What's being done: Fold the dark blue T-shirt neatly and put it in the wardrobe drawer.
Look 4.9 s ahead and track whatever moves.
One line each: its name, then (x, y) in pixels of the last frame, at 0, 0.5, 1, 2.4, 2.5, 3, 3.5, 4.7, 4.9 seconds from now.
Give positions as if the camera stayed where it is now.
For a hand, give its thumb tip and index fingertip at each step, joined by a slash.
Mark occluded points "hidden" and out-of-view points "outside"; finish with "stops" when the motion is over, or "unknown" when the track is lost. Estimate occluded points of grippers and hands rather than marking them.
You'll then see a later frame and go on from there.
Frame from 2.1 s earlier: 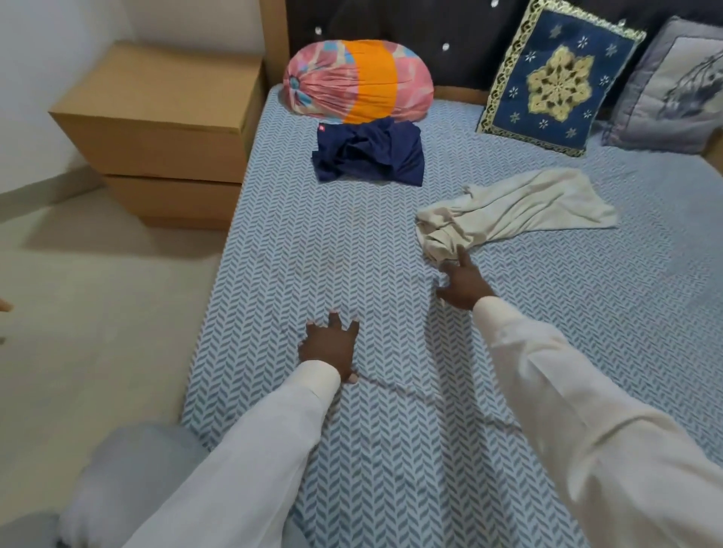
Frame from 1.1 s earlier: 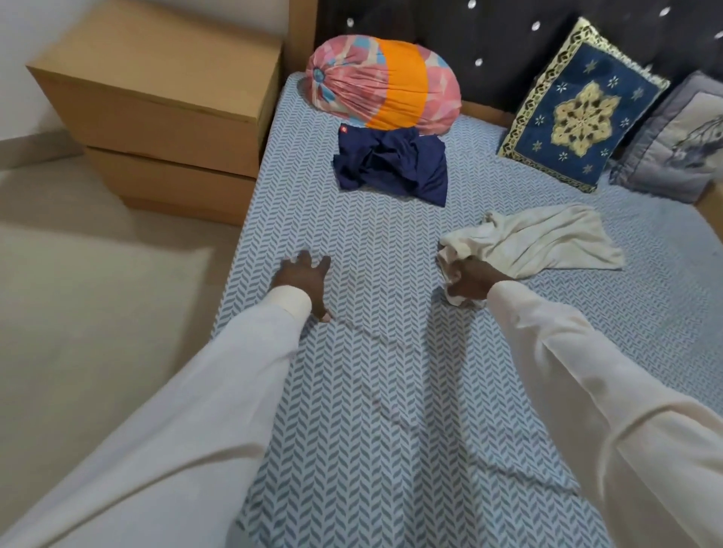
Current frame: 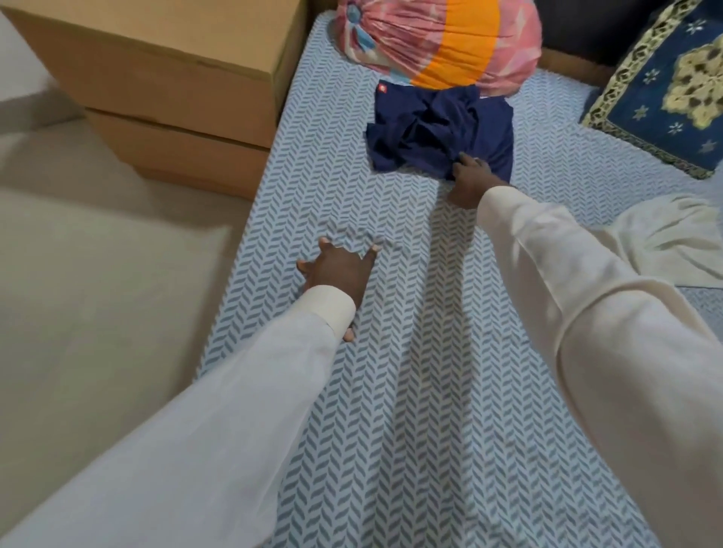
dark blue T-shirt: (441, 129) (431, 199) (367, 422) (245, 491) (229, 521) (233, 518) (309, 512) outside (239, 518)
left hand: (347, 307)/(374, 241) (344, 329)/(336, 281) (326, 482)/(339, 466) outside outside outside outside outside unknown
right hand: (454, 193)/(453, 171) (441, 329)/(440, 326) outside outside/(343, 488) outside (304, 523)/(303, 533) (437, 438)/(452, 446) outside outside/(300, 521)

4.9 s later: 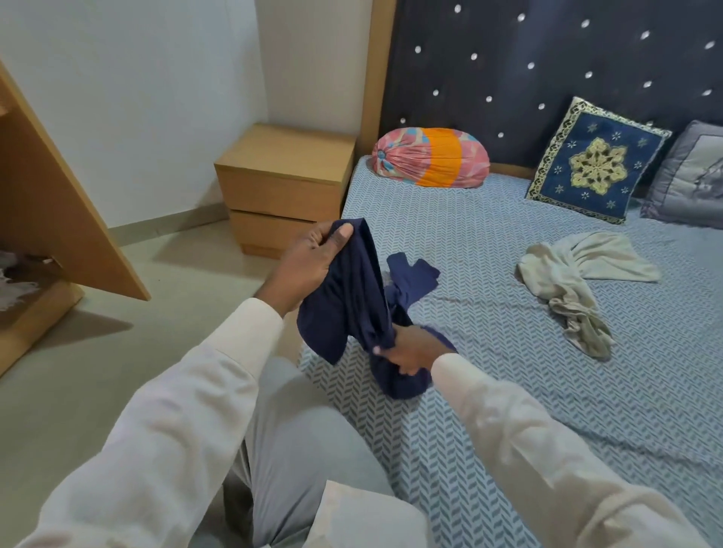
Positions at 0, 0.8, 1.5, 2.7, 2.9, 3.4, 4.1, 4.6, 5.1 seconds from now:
dark blue T-shirt: (361, 305) (413, 147) (442, 318) (461, 308) (449, 300) (447, 338) (448, 334) (446, 329) (438, 315)
left hand: (353, 228)/(363, 230) (358, 148)/(378, 139) (381, 366)/(392, 352) (413, 321)/(421, 315) (383, 296)/(394, 283) (357, 366)/(368, 375) (367, 361)/(365, 347) (338, 331)/(336, 332) (315, 315)/(324, 310)
right hand: (376, 356)/(380, 341) (525, 136)/(528, 121) (422, 390)/(437, 384) (425, 341)/(436, 333) (494, 305)/(487, 290) (529, 420)/(547, 407) (379, 359)/(376, 350) (382, 362)/(384, 355) (550, 381)/(543, 368)

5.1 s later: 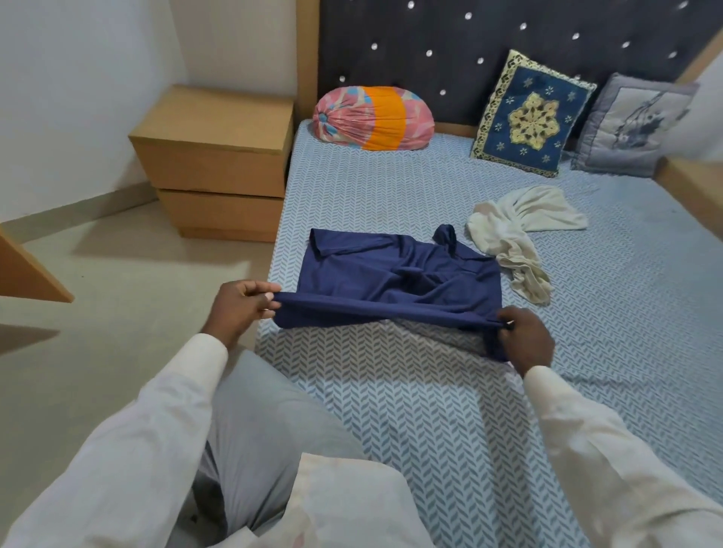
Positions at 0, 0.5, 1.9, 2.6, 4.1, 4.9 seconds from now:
dark blue T-shirt: (395, 282) (403, 301) (403, 297) (447, 52) (388, 310) (401, 353)
left hand: (268, 297)/(277, 291) (289, 340)/(297, 334) (293, 342)/(288, 334) outside unknown
right hand: (502, 333)/(496, 321) (514, 370)/(512, 363) (475, 367)/(479, 363) (572, 50)/(579, 6) (507, 386)/(511, 395) (528, 422)/(535, 423)

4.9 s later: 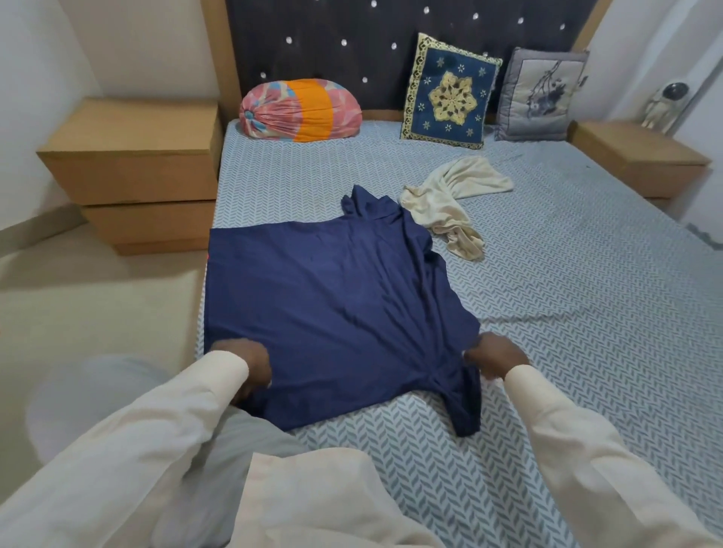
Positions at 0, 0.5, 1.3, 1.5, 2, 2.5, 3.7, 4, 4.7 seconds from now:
dark blue T-shirt: (339, 316) (340, 300) (347, 303) (349, 312) (352, 306) (347, 306) (344, 310) (345, 319) (348, 313)
left hand: (265, 388)/(247, 390) (316, 372)/(315, 313) (341, 313)/(329, 270) (340, 318)/(337, 265) (339, 315)/(345, 253) (339, 310)/(325, 273) unknown
right hand: (466, 360)/(473, 360) (481, 340)/(492, 350) (463, 278)/(473, 282) (460, 265)/(462, 270) (457, 243)/(460, 244) (478, 292)/(484, 288) (484, 374)/(497, 363) (465, 367)/(482, 350) (278, 417)/(278, 415)

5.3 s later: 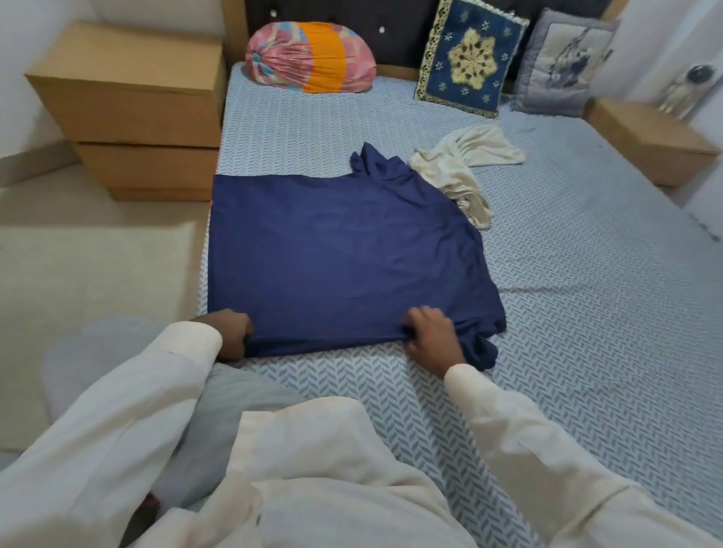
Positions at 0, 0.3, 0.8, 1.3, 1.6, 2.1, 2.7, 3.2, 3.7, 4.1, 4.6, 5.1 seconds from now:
dark blue T-shirt: (350, 262) (349, 263) (353, 266) (357, 249) (349, 236) (349, 231) (344, 232) (346, 232) (340, 242) stops
left hand: (234, 349)/(241, 344) (232, 348)/(244, 334) (230, 361)/(240, 353) (223, 318)/(230, 311) (213, 286)/(216, 278) (209, 263)/(210, 253) (339, 297)/(335, 259) (340, 299)/(330, 256) stops
right hand: (409, 344)/(410, 331) (501, 346)/(499, 335) (433, 340)/(428, 326) (422, 290)/(416, 287) (401, 253)/(396, 252) (397, 245)/(393, 244) (409, 297)/(416, 274) (459, 179)/(469, 175) (472, 259)/(482, 265) (451, 237)/(453, 238) (440, 226)/(453, 228) (456, 244)/(464, 241)

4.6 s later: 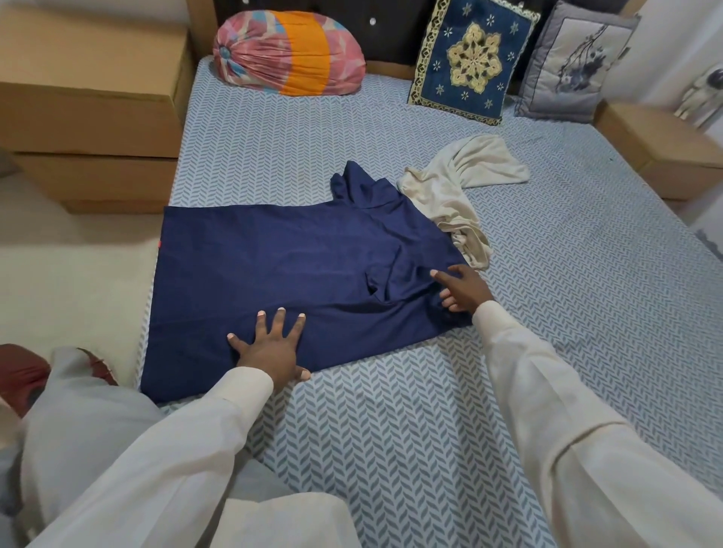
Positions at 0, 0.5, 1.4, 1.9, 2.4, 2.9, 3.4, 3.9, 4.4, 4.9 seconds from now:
dark blue T-shirt: (311, 286) (310, 287) (307, 292) (295, 289) (316, 292) (326, 301) (321, 305) stops
left hand: (311, 371)/(300, 313) (311, 371)/(300, 312) (238, 264)/(228, 244) (175, 205)/(182, 200) (153, 275)/(165, 274) (153, 317)/(167, 313) (252, 291)/(236, 267) (260, 283)/(239, 254) (263, 298)/(250, 267) (300, 281)/(289, 252)
right hand: (430, 274)/(446, 273) (448, 296)/(458, 290) (342, 234)/(343, 222) (348, 202)/(342, 200) (373, 262)/(369, 256) (379, 293)/(378, 287) (352, 287)/(352, 271) (382, 253)/(386, 232) (407, 233)/(424, 235) (408, 253)/(414, 239)

